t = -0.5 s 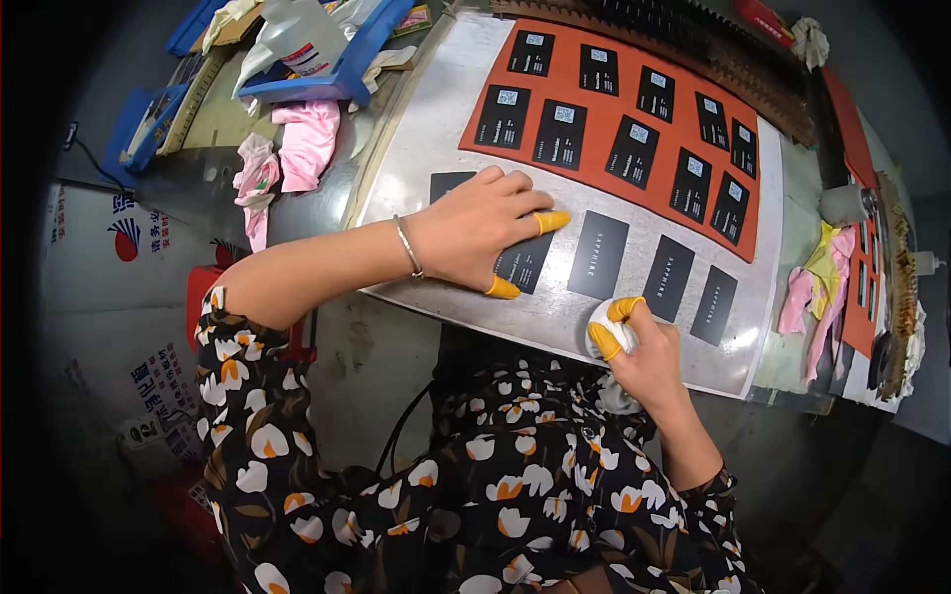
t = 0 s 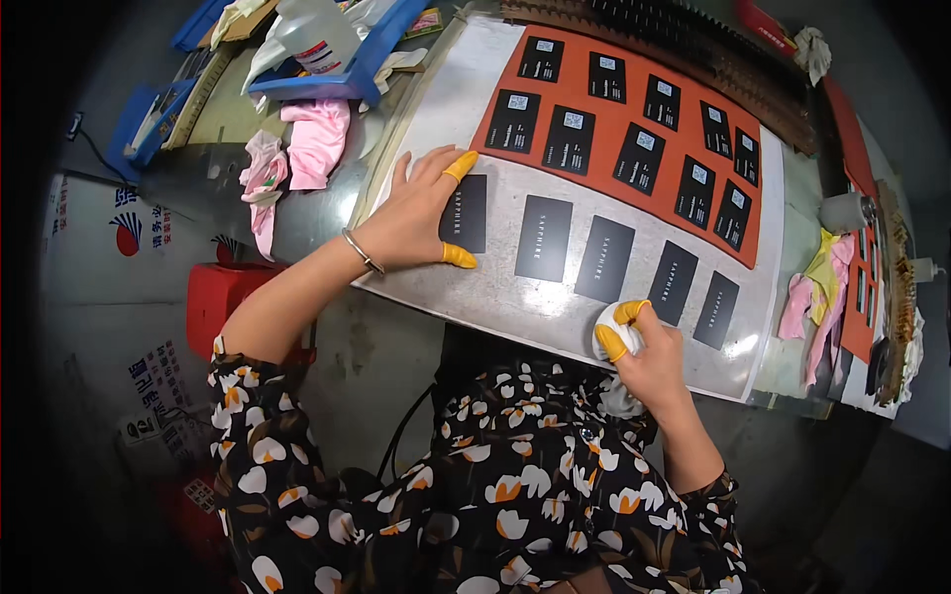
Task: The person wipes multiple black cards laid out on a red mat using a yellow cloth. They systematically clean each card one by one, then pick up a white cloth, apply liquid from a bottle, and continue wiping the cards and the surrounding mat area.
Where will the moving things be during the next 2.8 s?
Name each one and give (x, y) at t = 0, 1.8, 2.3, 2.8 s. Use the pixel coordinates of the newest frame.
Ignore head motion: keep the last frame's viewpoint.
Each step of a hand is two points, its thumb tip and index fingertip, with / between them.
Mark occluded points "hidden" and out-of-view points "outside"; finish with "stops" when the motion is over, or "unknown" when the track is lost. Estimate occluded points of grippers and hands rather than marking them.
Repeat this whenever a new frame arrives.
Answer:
black business card: (465, 212) (454, 230) (468, 256) (469, 232)
wadded white cloth: (615, 336) (550, 324) (575, 314) (574, 314)
left hand: (472, 267)/(481, 160) (456, 283)/(446, 191) (472, 284)/(491, 201) (477, 278)/(487, 176)
right hand: (603, 331)/(621, 318) (542, 318)/(563, 301) (561, 307)/(579, 293) (560, 308)/(580, 293)

